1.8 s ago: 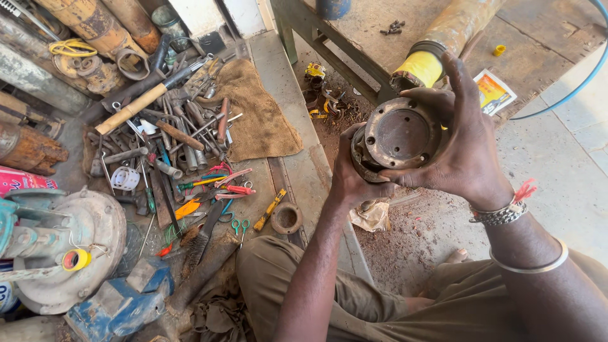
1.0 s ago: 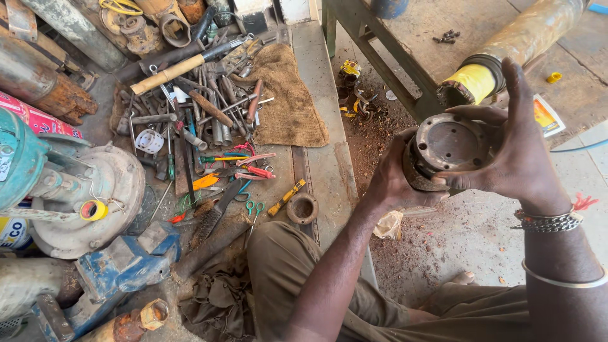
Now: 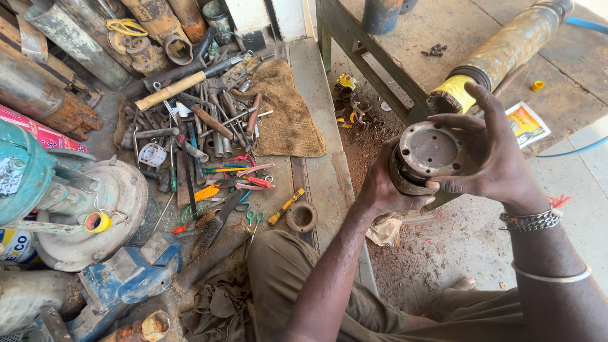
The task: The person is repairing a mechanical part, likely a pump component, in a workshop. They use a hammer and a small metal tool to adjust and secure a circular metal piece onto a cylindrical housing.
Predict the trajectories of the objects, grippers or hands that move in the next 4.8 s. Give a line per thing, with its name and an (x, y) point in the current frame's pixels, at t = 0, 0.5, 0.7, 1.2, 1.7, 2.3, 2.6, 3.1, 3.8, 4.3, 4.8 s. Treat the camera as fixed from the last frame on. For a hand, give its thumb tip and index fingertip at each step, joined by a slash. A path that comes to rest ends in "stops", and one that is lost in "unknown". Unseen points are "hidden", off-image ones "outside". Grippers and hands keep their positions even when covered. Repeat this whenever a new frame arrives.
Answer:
round metal plate with holes: (432, 150) (432, 152) (435, 152) (440, 143) (459, 130) (437, 150) (433, 152) (438, 146) (444, 148) stops
cylindrical metal pump housing: (410, 174) (410, 174) (412, 174) (417, 170) (423, 165) (416, 172) (414, 172) (409, 171) stops
left hand: (434, 194)/(406, 136) (431, 198)/(405, 136) (433, 196)/(407, 137) (431, 200)/(407, 137) (432, 197)/(407, 136) (435, 196)/(409, 134) (435, 196)/(409, 137) (433, 192)/(394, 143) (431, 196)/(400, 143) (436, 193)/(404, 142) (433, 195)/(398, 141)
right hand: (439, 186)/(469, 84) (439, 187)/(466, 89) (443, 188)/(467, 88) (443, 172)/(479, 86) (487, 139)/(493, 81) (441, 185)/(475, 98) (440, 191)/(474, 103) (443, 171)/(487, 105) (449, 177)/(501, 103) (443, 175)/(490, 100) (450, 179)/(494, 102)

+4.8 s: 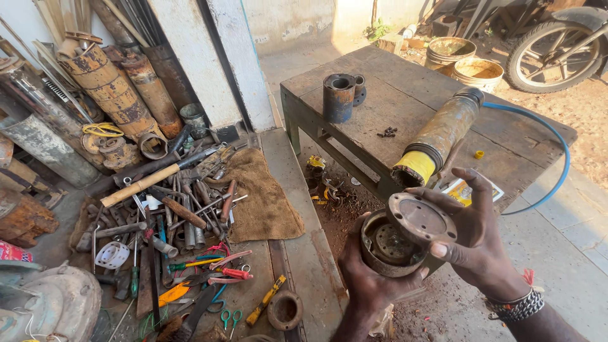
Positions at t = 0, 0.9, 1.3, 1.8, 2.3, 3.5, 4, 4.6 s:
round metal plate with holes: (422, 219) (405, 239) (405, 239) (408, 250) (411, 269) outside outside outside
cylindrical metal pump housing: (391, 244) (390, 259) (391, 261) (393, 272) (385, 292) (431, 327) (422, 316) (416, 315)
left hand: (424, 266)/(377, 213) (432, 267)/(381, 216) (435, 270)/(385, 219) (436, 281)/(386, 228) (437, 318)/(378, 251) outside/(407, 296) outside/(408, 298) outside/(402, 292)
right hand: (437, 248)/(455, 169) (413, 277)/(435, 185) (413, 282)/(430, 193) (416, 296)/(433, 200) (416, 332)/(439, 213) (479, 315)/(460, 329) outside/(477, 319) (471, 314)/(450, 292)

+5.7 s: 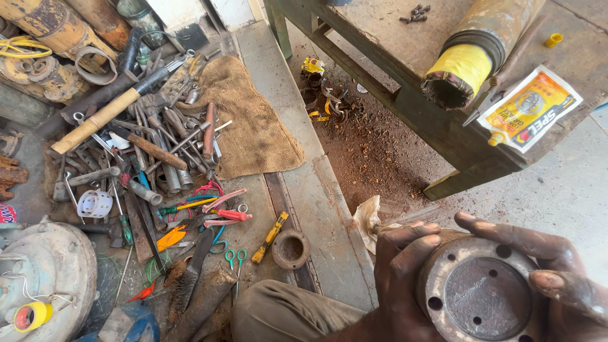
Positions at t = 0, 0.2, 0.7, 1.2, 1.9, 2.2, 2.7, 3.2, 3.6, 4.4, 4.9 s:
round metal plate with holes: (485, 294) (481, 285) (464, 196) (477, 187) (436, 172) (426, 169) (428, 166) (437, 180) (446, 181) (454, 188) (468, 197)
cylindrical metal pump housing: (437, 262) (433, 257) (434, 219) (435, 203) (412, 198) (402, 195) (409, 194) (419, 210) (426, 211) (436, 216) (442, 221)
worn yellow hand tool: (270, 237) (270, 237) (270, 237) (270, 237) (272, 239) (289, 207) outside hidden hidden (454, 264) (526, 161)
left hand: (487, 309)/(429, 243) (486, 293)/(428, 239) (479, 232)/(424, 158) (490, 232)/(431, 157) (454, 219)/(403, 152) (448, 215)/(391, 140) (448, 213)/(405, 140) (452, 228)/(413, 156) (462, 226)/(419, 161) (481, 233)/(438, 168) (481, 240)/(440, 182)
right hand: (543, 278)/(481, 233) (548, 258)/(471, 224) (441, 250)/(536, 139) (470, 189)/(499, 138) (306, 228)/(295, 226) (336, 242)/(318, 226) (543, 245)/outside (504, 168)/outside (498, 187)/outside (466, 212)/(591, 139) (491, 146)/outside

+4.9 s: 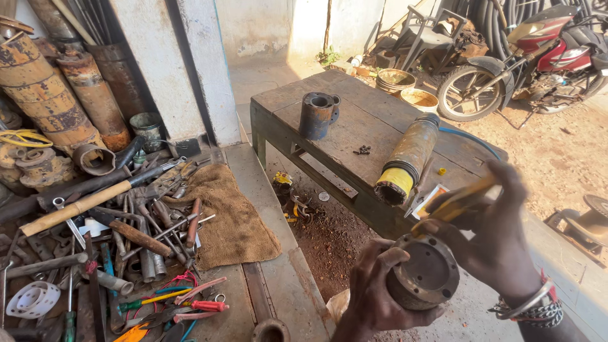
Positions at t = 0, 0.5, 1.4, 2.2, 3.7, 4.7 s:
round metal plate with holes: (425, 267) (418, 263) (425, 268) (402, 280) (424, 287) (400, 280)
cylindrical metal pump housing: (410, 291) (405, 290) (413, 294) hidden hidden (377, 303)
worn yellow hand tool: (454, 205) (504, 229) (441, 209) (461, 174) stops
left hand: (442, 306)/(403, 255) (436, 302)/(399, 250) (444, 304)/(406, 252) (375, 288)/(374, 275) (393, 284)/(388, 270) (403, 296)/(379, 259)
right hand: (431, 226)/(483, 168) (472, 248)/(541, 194) (429, 220)/(487, 160) (457, 178)/(467, 157) (418, 152)/(417, 146) (429, 227)/(426, 221)

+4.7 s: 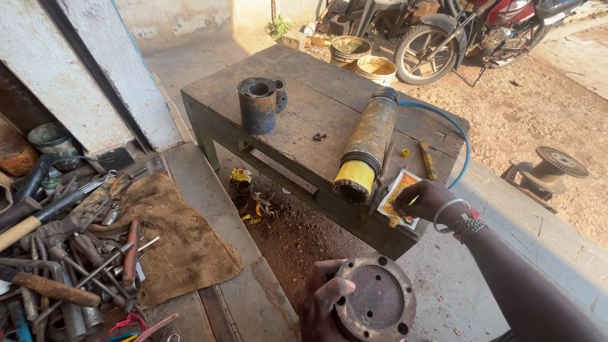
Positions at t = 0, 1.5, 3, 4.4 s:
round metal plate with holes: (374, 297) (364, 291) (386, 290) (379, 288)
cylindrical metal pump housing: (351, 329) (351, 326) (374, 325) (368, 324)
small dark bolt: (412, 200) (392, 209) (414, 320) (406, 317)
left hand: (380, 314)/(349, 276) (393, 329)/(340, 277) (411, 329)/(361, 273) (408, 324)/(355, 276)
right hand: (401, 210)/(398, 204) (385, 228)/(388, 222) (435, 339)/(420, 323) (419, 340)/(412, 314)

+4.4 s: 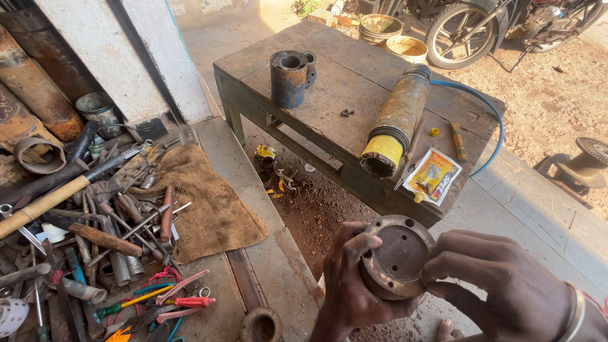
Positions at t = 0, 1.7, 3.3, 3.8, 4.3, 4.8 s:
round metal plate with holes: (399, 254) (462, 241) hidden hidden hidden (421, 244)
cylindrical metal pump housing: (386, 285) (450, 266) hidden hidden hidden (405, 274)
small dark bolt: (424, 281) hidden hidden hidden hidden (445, 271)
thin metal hex key: hidden hidden hidden hidden (254, 190) (459, 256)
left hand: (425, 289)/(377, 240) (469, 275)/(431, 229) unknown
right hand: (435, 302)/(430, 279) (462, 289)/(462, 263) (251, 196)/(243, 189) (214, 206)/(208, 204) (245, 164)/(232, 165) (488, 251)/(476, 243)

